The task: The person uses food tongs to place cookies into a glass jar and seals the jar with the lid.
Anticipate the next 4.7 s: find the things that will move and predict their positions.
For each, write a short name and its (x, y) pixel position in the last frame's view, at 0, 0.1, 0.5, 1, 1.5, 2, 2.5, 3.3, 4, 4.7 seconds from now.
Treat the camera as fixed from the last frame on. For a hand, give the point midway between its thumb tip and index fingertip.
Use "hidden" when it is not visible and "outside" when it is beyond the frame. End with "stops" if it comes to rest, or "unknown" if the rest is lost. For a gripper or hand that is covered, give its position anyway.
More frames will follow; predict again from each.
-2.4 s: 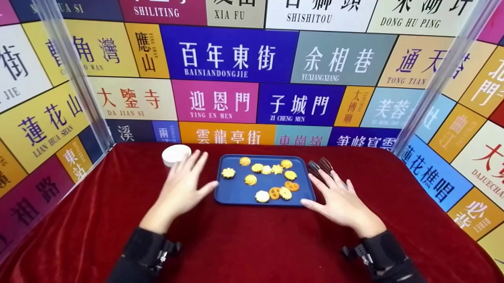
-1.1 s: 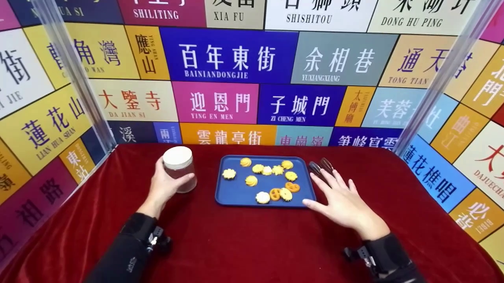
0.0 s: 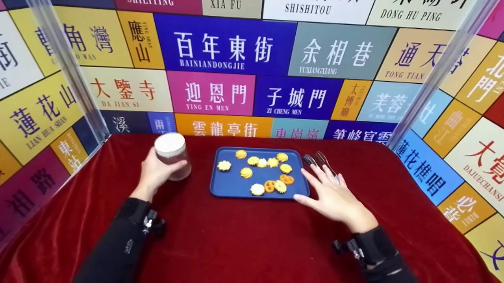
clear glass jar: (175, 162) (173, 154) (183, 155) (231, 188) (254, 211) (255, 217) stops
white round jar lid: (169, 144) (164, 136) (177, 134) (227, 163) (255, 188) (257, 197) stops
left hand: (179, 149) (177, 142) (188, 141) (239, 170) (265, 192) (266, 203) (266, 204) stops

